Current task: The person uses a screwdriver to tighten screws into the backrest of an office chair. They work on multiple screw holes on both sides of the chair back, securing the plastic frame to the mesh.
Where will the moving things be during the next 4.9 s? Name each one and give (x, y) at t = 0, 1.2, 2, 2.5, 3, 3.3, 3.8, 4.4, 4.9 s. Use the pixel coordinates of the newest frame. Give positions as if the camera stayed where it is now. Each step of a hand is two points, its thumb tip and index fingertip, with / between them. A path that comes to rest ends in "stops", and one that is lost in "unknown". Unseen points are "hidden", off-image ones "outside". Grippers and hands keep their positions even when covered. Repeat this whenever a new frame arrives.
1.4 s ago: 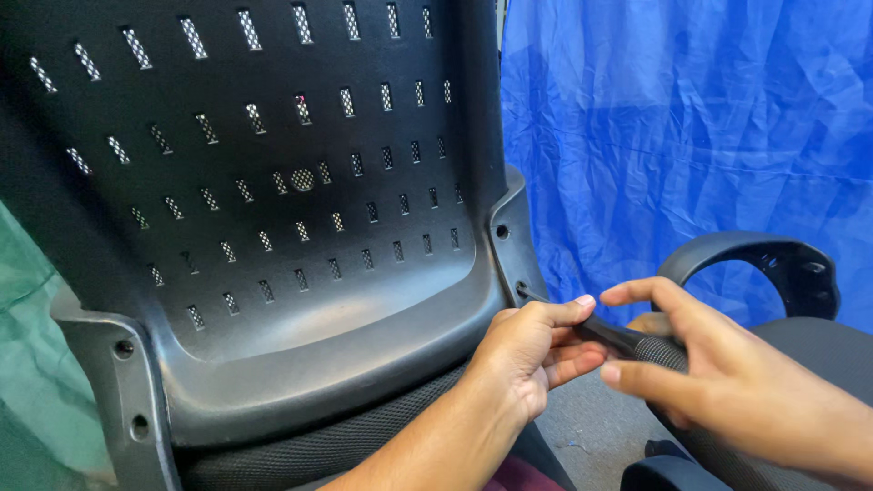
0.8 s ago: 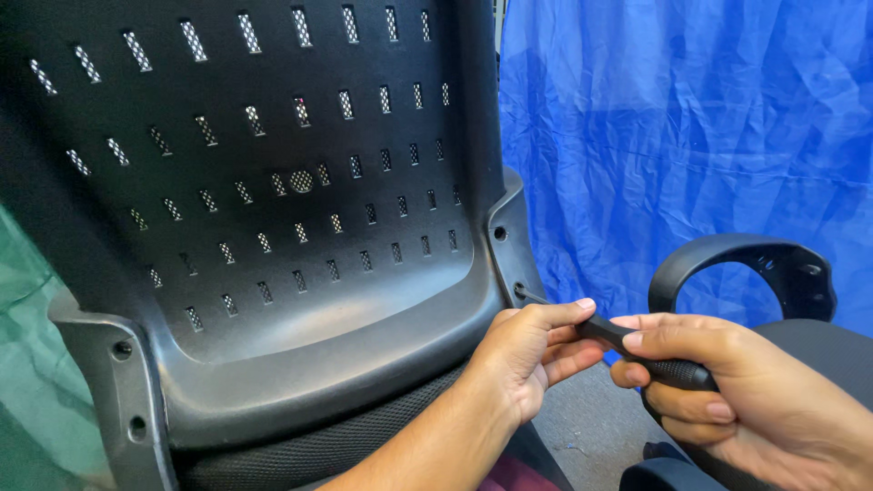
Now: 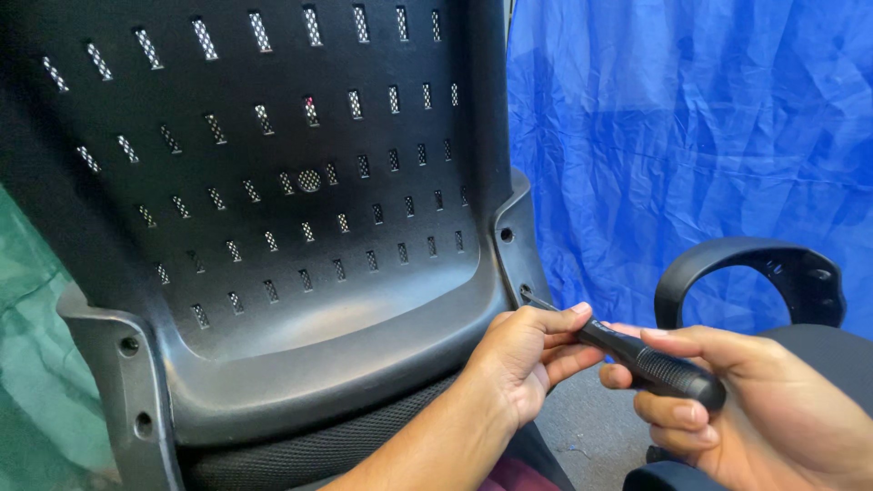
right hand: (649, 335)/(610, 353) (621, 396)/(602, 336) (631, 395)/(600, 326) (629, 350)/(596, 339) (623, 369)/(602, 327) (658, 373)/(604, 333) (640, 325)/(617, 325) (636, 350)/(615, 370) (644, 365)/(606, 301)

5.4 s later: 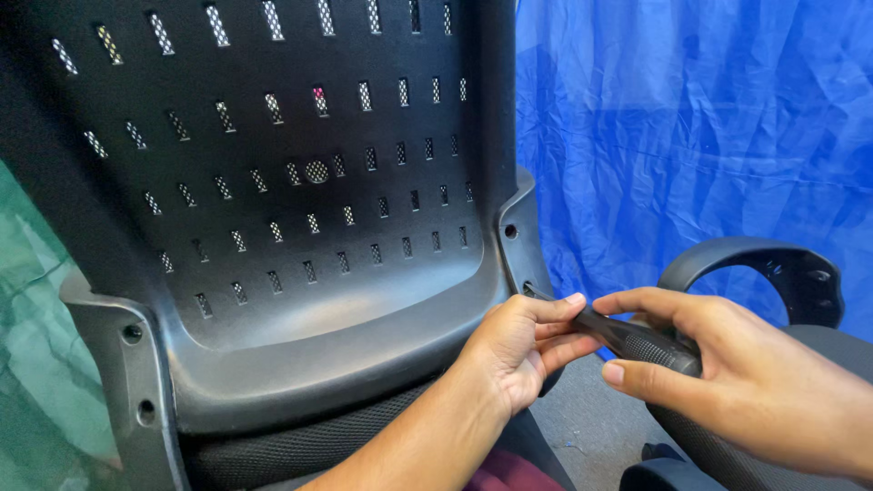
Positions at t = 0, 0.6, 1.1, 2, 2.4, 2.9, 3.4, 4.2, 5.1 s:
black-handled screwdriver: (608, 330) (618, 326) (606, 314) (601, 301) (614, 305) (617, 298) (623, 296) (613, 300) (610, 296)
left hand: (573, 297)/(582, 308) (580, 315)/(559, 319) (599, 320)/(611, 288) (605, 318)/(617, 277) (606, 315)/(634, 278) (611, 317)/(637, 275) (621, 307)/(632, 272) (604, 310)/(619, 276) (608, 313)/(633, 265)
right hand: (599, 371)/(587, 316) (641, 365)/(622, 316) (606, 345)/(642, 286) (626, 328)/(664, 280) (641, 333)/(653, 275) (637, 326)/(670, 260) (655, 320)/(683, 262) (641, 331)/(674, 267) (645, 320)/(674, 254)

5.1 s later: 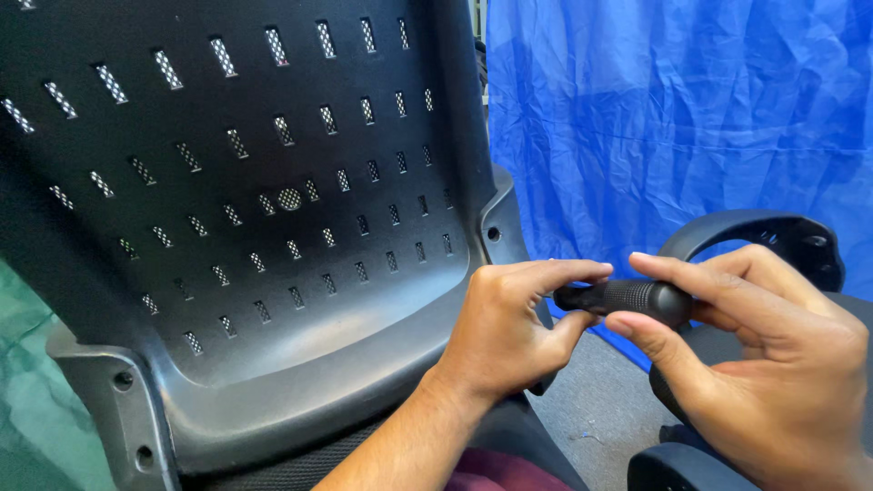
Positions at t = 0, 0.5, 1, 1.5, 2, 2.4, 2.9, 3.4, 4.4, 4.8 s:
left hand: (587, 313)/(606, 263) (592, 305)/(598, 269) (584, 308)/(602, 262) (587, 312)/(600, 262) (590, 310)/(598, 269) (579, 315)/(609, 259) (590, 314)/(602, 260) (594, 318)/(606, 281) (584, 318)/(595, 281) (589, 320)/(612, 273)
right hand: (623, 319)/(644, 249) (616, 329)/(634, 257) (631, 328)/(627, 260) (622, 321)/(642, 253) (625, 313)/(641, 257) (622, 332)/(629, 266) (625, 328)/(650, 266) (613, 340)/(640, 280) (619, 339)/(638, 276) (613, 335)/(630, 284)

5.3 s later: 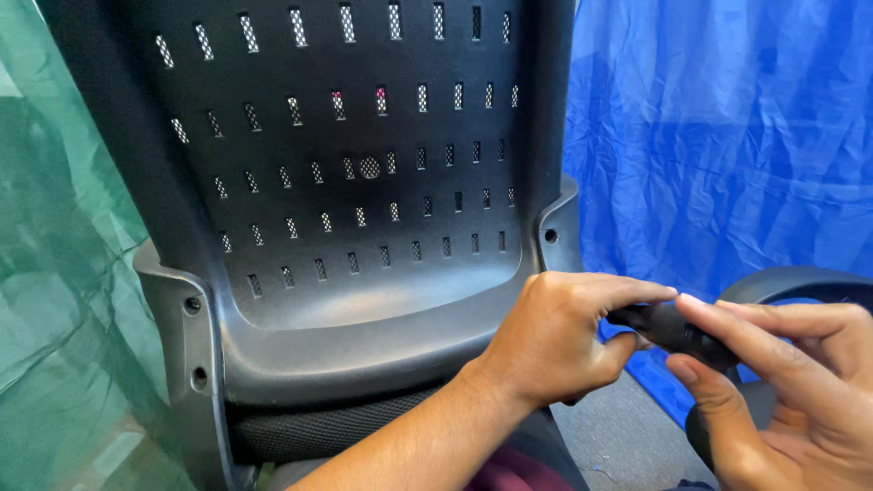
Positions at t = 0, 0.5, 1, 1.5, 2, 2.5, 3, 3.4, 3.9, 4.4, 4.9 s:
black-handled screwdriver: (638, 318) (639, 316) (642, 322) (638, 323) (645, 385) (606, 376) (594, 373) (593, 374) (593, 375) (588, 395) (573, 398)
small silver screw: (569, 292) (569, 292) (569, 292) (569, 292) (569, 292) hidden hidden hidden (640, 327) (872, 463) (864, 470)
left hand: (634, 338)/(666, 290) (641, 330)/(649, 296) (641, 335)/(666, 299) (631, 328)/(660, 300) (625, 385)/(655, 375) (575, 373)/(615, 358) (571, 364)/(603, 357) (572, 363)/(600, 358) (571, 370)/(604, 363) (567, 383)/(598, 379) (548, 392)/(581, 383)
right hand: (668, 354)/(699, 306) (670, 351)/(716, 304) (676, 354)/(711, 288) (666, 363)/(700, 300) (747, 323)/(688, 304) (596, 331)/(577, 289) (573, 316)/(576, 298) (578, 318)/(578, 300) (645, 334)/(654, 331) (865, 449)/(872, 445) (863, 461)/(870, 458)

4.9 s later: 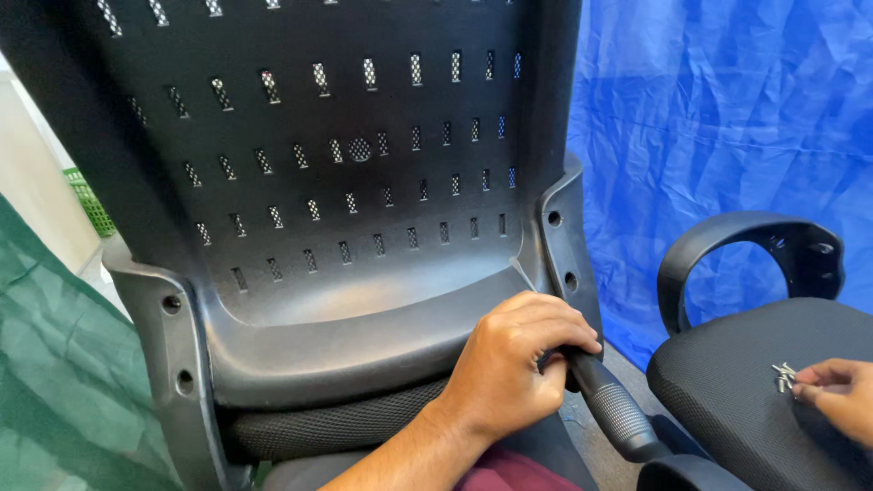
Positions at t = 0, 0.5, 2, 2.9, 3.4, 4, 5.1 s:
black-handled screwdriver: (581, 360) (520, 340) (479, 370) (474, 369) (324, 419) (234, 383) (100, 423)
black office chair backrest: (360, 169) (360, 169) (374, 152) (360, 144) (356, 168) (322, 177) (306, 192)
left hand: (554, 357)/(589, 345) (496, 336)/(523, 324) (171, 281)/(198, 291) (109, 283)/(187, 296) (130, 309)/(189, 306) (173, 308)/(206, 303) (163, 298)/(204, 318)
right hand: (788, 379)/(793, 375) (605, 339)/(581, 325) (512, 423)/(497, 405) (520, 411)/(495, 386) (394, 450)/(362, 457) (289, 395)/(261, 423) (69, 407)/(67, 436)

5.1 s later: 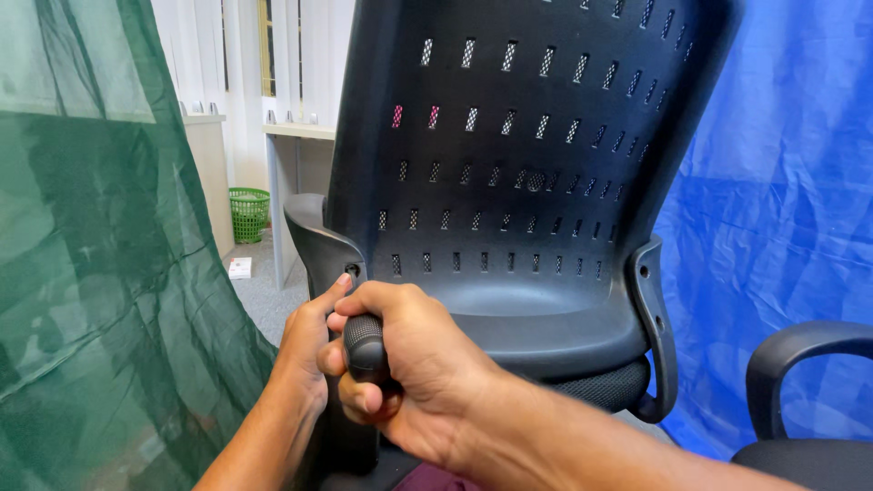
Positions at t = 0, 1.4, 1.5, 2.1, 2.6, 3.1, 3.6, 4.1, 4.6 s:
black-handled screwdriver: (362, 323) (388, 317) (385, 315) (374, 322) (364, 328) (347, 346) (358, 314) (355, 330) (359, 293)
left hand: (342, 274)/(357, 300) (352, 284)/(336, 294) (358, 285)/(367, 315) (355, 273)/(375, 281) (357, 274)/(354, 287) (356, 276)/(356, 290) (355, 267)/(359, 280) (351, 259)/(354, 275) (337, 251)/(353, 254)
right hand: (349, 306)/(341, 326) (404, 329)/(392, 307) (404, 328)/(392, 307) (403, 342)/(403, 304) (351, 402)/(379, 337) outside/(330, 419) (371, 401)/(352, 354) (341, 389)/(347, 307) (342, 337)/(333, 278)

